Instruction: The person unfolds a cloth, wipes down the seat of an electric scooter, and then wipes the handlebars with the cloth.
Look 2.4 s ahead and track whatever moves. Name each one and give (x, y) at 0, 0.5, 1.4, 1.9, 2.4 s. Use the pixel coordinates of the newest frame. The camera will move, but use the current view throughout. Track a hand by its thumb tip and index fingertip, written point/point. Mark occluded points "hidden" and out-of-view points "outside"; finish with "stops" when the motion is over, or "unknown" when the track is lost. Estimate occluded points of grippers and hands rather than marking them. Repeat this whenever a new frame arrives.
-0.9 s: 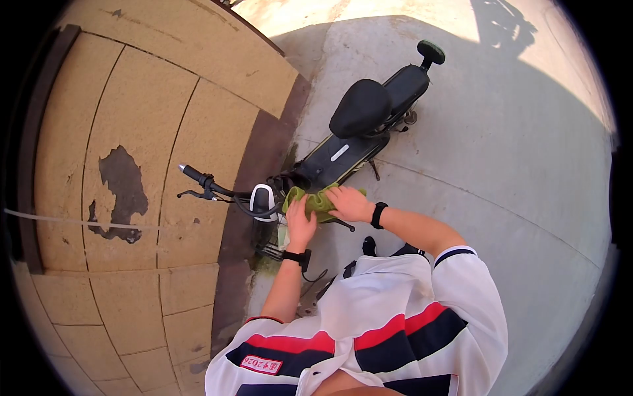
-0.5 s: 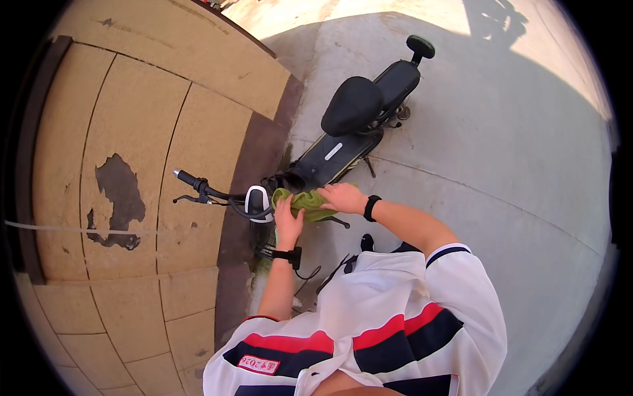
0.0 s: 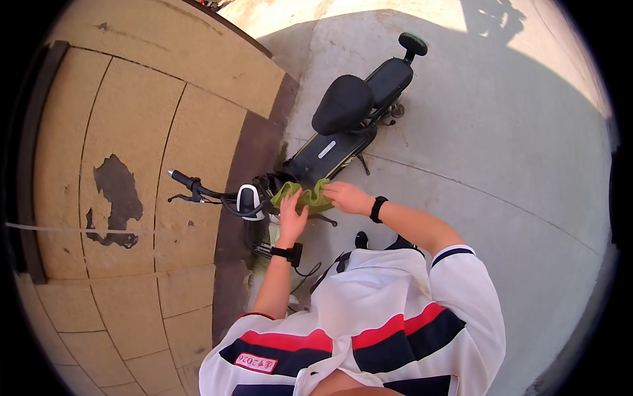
green cloth: (306, 197) (287, 202) (251, 211) (256, 210) (264, 207)
left hand: (307, 207)/(300, 189) (273, 210)/(263, 198) (230, 216)/(219, 210) (243, 210)/(237, 200) (262, 215)/(253, 201)
right hand: (333, 203)/(322, 191) (311, 209)/(302, 194) (282, 208)/(270, 195) stops

